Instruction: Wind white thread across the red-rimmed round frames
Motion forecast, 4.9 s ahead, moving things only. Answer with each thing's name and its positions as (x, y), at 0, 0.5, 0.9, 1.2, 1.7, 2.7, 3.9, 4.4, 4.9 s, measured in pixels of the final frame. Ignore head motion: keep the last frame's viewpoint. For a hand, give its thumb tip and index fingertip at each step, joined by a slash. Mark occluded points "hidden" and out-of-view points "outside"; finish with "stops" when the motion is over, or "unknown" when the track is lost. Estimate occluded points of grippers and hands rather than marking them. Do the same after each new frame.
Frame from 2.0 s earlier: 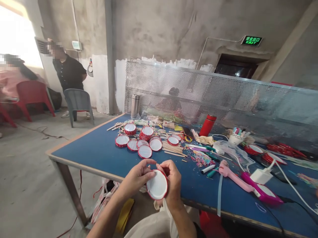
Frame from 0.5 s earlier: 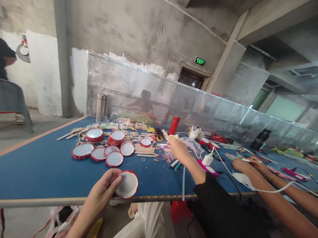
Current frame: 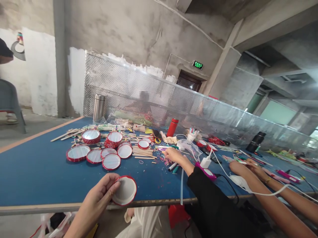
red-rimmed round white frame: (124, 190) (125, 192) (124, 196) (121, 201) (117, 207) (129, 202) (127, 194) (129, 195) (132, 189)
thin pale elastic band: hidden (162, 151) (146, 162) (125, 181) (124, 184) (136, 197) (123, 207) hidden hidden
left hand: (121, 182)/(120, 182) (124, 184)/(123, 184) (122, 183)/(124, 183) (121, 185)/(126, 179) (123, 188)/(123, 192) (127, 187)/(130, 192) (122, 183)/(124, 184) (124, 182)/(125, 183) (123, 185)/(124, 179)
right hand: (162, 149)/(163, 149) (160, 150)/(161, 152) (146, 163)/(148, 165) (123, 183)/(125, 187) (127, 177)/(128, 182) (142, 205)/(139, 204) (130, 222)/(128, 223) (136, 198)/(133, 194) (136, 188)/(131, 195)

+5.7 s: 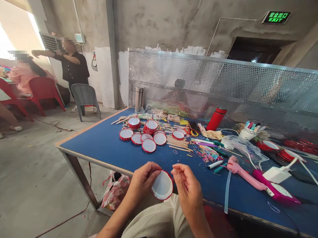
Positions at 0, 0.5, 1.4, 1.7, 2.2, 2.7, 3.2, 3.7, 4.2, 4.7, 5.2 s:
red-rimmed round white frame: (162, 185) (160, 188) (159, 189) (158, 188) (159, 184) (162, 188) (161, 188) (160, 189) (164, 185) (175, 155) (171, 156)
left hand: (158, 171)/(160, 172) (157, 172)/(160, 175) (158, 171)/(160, 175) (157, 171)/(159, 175) (156, 169)/(159, 170) (159, 172)/(161, 176) (159, 172)/(161, 176) (159, 172)/(161, 175) (164, 175)/(163, 173) (174, 150)/(167, 153) (173, 150)/(167, 158)
right hand: (173, 171)/(171, 169) (155, 175)/(163, 175) (155, 174)/(163, 176) (158, 173)/(167, 181) (163, 173)/(160, 171) (160, 175)/(164, 176) (158, 178)/(166, 176) (159, 176)/(165, 177) (164, 170)/(167, 171) (173, 142)/(177, 141) (182, 152)/(177, 149)

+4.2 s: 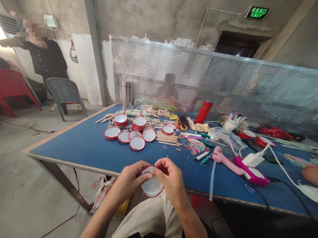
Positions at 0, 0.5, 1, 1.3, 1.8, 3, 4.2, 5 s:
red-rimmed round white frame: (152, 183) (163, 151) (160, 153) (158, 155) (161, 151) (163, 153) (164, 153) (159, 153)
thin red elastic band: hidden hidden hidden hidden hidden (177, 137) (164, 140) (162, 141)
left hand: (152, 173)/(152, 171) (163, 146)/(155, 150) (161, 146)/(156, 154) (160, 146)/(154, 156) (161, 144)/(156, 151) (164, 146)/(164, 148) (163, 143)/(165, 141) (162, 141)/(161, 146)
right hand: (151, 168)/(155, 168) (161, 139)/(165, 137) (170, 148)/(166, 144) (169, 156)/(165, 148) (173, 153)/(170, 144) (177, 137)/(179, 138) (163, 141)/(166, 146) (163, 139)/(165, 146)

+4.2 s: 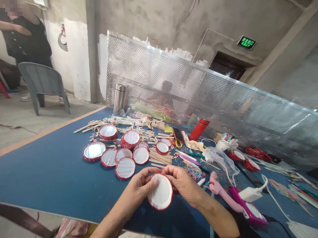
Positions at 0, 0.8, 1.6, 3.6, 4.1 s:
red-rimmed round white frame: (160, 192) (154, 192) (153, 192) (151, 188) (151, 196)
thin red elastic band: (161, 171) (159, 173) (159, 180) (156, 187) (155, 199)
left hand: (160, 178)/(161, 171) (160, 176)/(156, 178) (156, 175)/(154, 179) (153, 174)/(149, 169) (156, 183)/(154, 182)
right hand: (160, 175)/(162, 178) (160, 172)/(162, 179) (165, 183)/(167, 190) (184, 207)/(179, 210) (195, 173)/(192, 176)

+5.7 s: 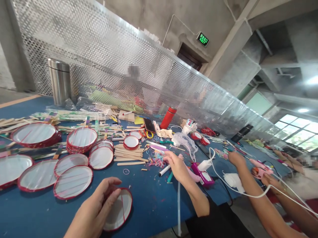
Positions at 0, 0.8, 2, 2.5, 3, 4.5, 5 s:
red-rimmed round white frame: (118, 210) (117, 213) (119, 226) (118, 219) (118, 218) (113, 209) (116, 212)
thin red elastic band: (123, 208) (124, 215) (123, 228) (122, 219) (123, 217) (119, 207) (119, 212)
thin light blue elastic band: hidden hidden (130, 198) (129, 198) (133, 198) (124, 205) (125, 194)
left hand: (121, 188)/(120, 184) (125, 198)/(126, 193) (127, 203)/(126, 207) (122, 194)/(122, 198) (121, 193)/(120, 198) (116, 189)/(115, 192) (119, 198)/(124, 192)
right hand: (170, 156)/(165, 154) (168, 158)/(165, 161) (137, 193)/(134, 198) (137, 203)/(133, 214) (142, 204)/(139, 210) (136, 211)/(133, 218) (127, 198)/(124, 206)

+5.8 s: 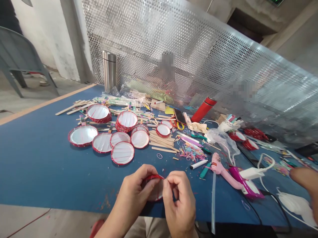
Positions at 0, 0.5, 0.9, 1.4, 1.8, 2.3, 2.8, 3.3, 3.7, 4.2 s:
red-rimmed round white frame: (155, 188) (154, 190) (154, 189) (154, 190) (152, 189) (152, 190) (153, 193) (154, 188) (167, 170) (164, 170)
thin red elastic band: (158, 196) (159, 195) (159, 195) (157, 196) (157, 196) (157, 196) (157, 196) (158, 191) (170, 174) (166, 175)
thin light blue elastic band: (163, 178) (162, 178) (162, 176) (161, 177) (159, 177) (157, 180) (158, 184) (160, 187) hidden hidden
left hand: (154, 180)/(157, 180) (157, 180)/(159, 180) (156, 178)/(158, 178) (157, 177)/(161, 177) (155, 174)/(159, 175) (154, 173)/(158, 175) (155, 177)/(160, 180) (154, 173)/(156, 168) (161, 180)/(155, 159) (156, 173)/(153, 173)
right hand: (168, 181)/(166, 186) (166, 183)/(162, 183) (165, 183)/(162, 179) (162, 182)/(159, 182) (163, 185)/(160, 186) (162, 188)/(158, 182) (163, 190)/(158, 183) (163, 183)/(160, 185) (176, 172)/(172, 173) (173, 173)/(169, 167)

